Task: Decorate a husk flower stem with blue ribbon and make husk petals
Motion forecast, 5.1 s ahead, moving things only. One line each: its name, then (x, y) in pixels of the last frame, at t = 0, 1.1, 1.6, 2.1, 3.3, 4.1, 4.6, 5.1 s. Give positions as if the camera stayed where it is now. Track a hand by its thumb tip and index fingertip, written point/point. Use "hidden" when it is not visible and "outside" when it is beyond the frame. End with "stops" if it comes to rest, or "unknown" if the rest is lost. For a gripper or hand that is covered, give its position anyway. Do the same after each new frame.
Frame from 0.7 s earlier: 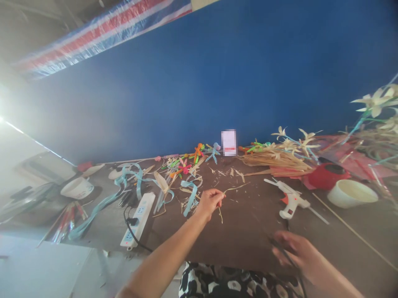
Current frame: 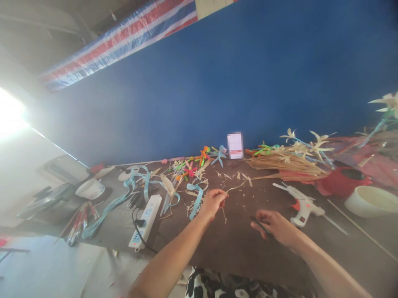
thin husk strip: (225, 197) (229, 208) (225, 214) (234, 227) hidden (242, 236) (247, 230) (243, 219)
black-handled scissors: (260, 225) (284, 233) (307, 244) (338, 257) stops
left hand: (226, 196)/(229, 198) (229, 195)/(232, 197) (221, 202)/(224, 203) (233, 215)/(236, 218) (246, 232)/(246, 233) (244, 224)/(246, 227) (247, 229)/(248, 233) (245, 229)/(247, 232)
right hand: (251, 224)/(261, 226) (274, 226)/(280, 230) unknown

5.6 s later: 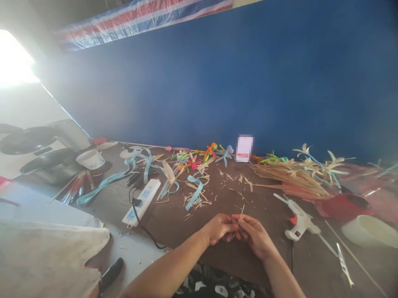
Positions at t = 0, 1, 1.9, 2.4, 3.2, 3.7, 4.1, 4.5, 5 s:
thin husk strip: (241, 214) (244, 221) (241, 219) (238, 225) (233, 222) (236, 225) (236, 228) (233, 231) (233, 233)
left hand: (241, 226)/(243, 234) (235, 232)/(234, 237) (240, 229)/(240, 233) (235, 230)/(238, 234) (231, 231)/(232, 235) (233, 231)/(235, 235) (230, 225)/(233, 227) (232, 232)/(236, 231) (231, 238)/(233, 237)
right hand: (240, 220)/(235, 217) (247, 211)/(252, 220) (242, 217)/(241, 221) (243, 214)/(249, 224) (251, 220)/(247, 215) (246, 225)/(242, 225) (244, 231)/(240, 231) (239, 237)/(235, 240) (238, 234)/(235, 236)

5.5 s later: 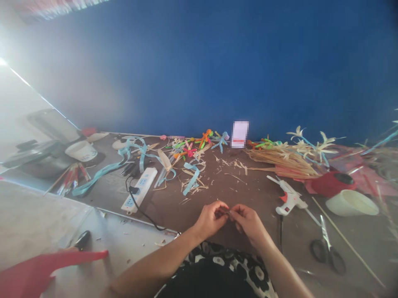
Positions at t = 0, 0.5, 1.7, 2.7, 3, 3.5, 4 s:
thin husk strip: (228, 212) (228, 214) (229, 211) (234, 209) (236, 210) (237, 208) (238, 212)
left hand: (229, 216)/(230, 211) (228, 215)/(228, 214) (227, 209)/(228, 210) (231, 207)/(234, 207) (236, 213)/(234, 210) (233, 209)/(233, 207) (231, 201)/(235, 209)
right hand: (230, 210)/(232, 216) (230, 211)/(230, 217) (234, 213)/(231, 216) (239, 211)/(238, 213) (242, 213)/(240, 215) stops

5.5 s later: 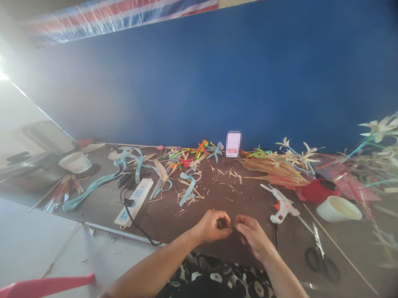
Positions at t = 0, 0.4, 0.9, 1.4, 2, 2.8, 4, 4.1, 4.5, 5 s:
thin husk strip: (233, 228) (231, 220) (234, 210) (233, 215) (231, 213) stops
left hand: (232, 232)/(230, 228) (229, 219)/(225, 218) (231, 214)/(230, 213) (232, 215)/(230, 215) (226, 212)/(224, 210) (228, 217)/(227, 212) (224, 219)/(228, 215) (225, 219)/(228, 214) (226, 214)/(225, 209) (228, 216)/(229, 211)
right hand: (236, 225)/(238, 229) (235, 220)/(237, 224) (241, 211)/(241, 216) (238, 215)/(238, 220) (237, 213)/(237, 218) (234, 218)/(232, 219) (237, 222)/(233, 222) (238, 221)/(233, 221) (239, 213)/(234, 212) (235, 215)/(232, 218)

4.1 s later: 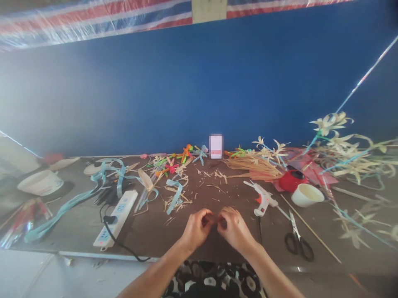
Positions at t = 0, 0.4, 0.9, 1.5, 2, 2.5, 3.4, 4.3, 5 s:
thin husk strip: (215, 218) (217, 218) (216, 217) (216, 216) (215, 210) (216, 205) (216, 210) (217, 219) (215, 213)
left hand: (211, 222)/(215, 216) (212, 217)/(211, 211) (213, 218)/(215, 213) (215, 217)/(216, 217) (213, 209)/(215, 208) (209, 204)/(213, 203) (216, 212)/(217, 212) (218, 220)/(220, 222) (217, 213)/(219, 218)
right hand: (224, 222)/(220, 222) (224, 214)/(220, 214) (220, 216)/(218, 219) (222, 216)/(220, 219) (219, 211)/(217, 215) (222, 209)/(220, 211) (220, 211)/(218, 209) (220, 215)/(220, 220) (218, 211)/(216, 212)

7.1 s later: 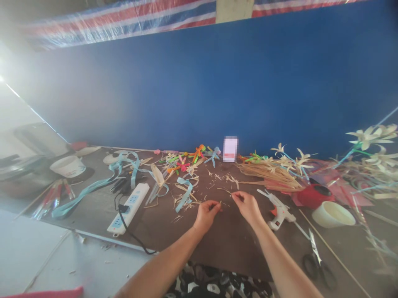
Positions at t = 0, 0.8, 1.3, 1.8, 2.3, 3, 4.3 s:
small husk petal: hidden hidden hidden hidden (237, 182) (227, 194) (222, 200)
right hand: (234, 196)/(232, 196) (239, 195)/(237, 190) (225, 204)/(223, 206) (226, 202)/(225, 207) (238, 186)/(238, 187) (229, 195)/(228, 198) (226, 206)/(224, 205)

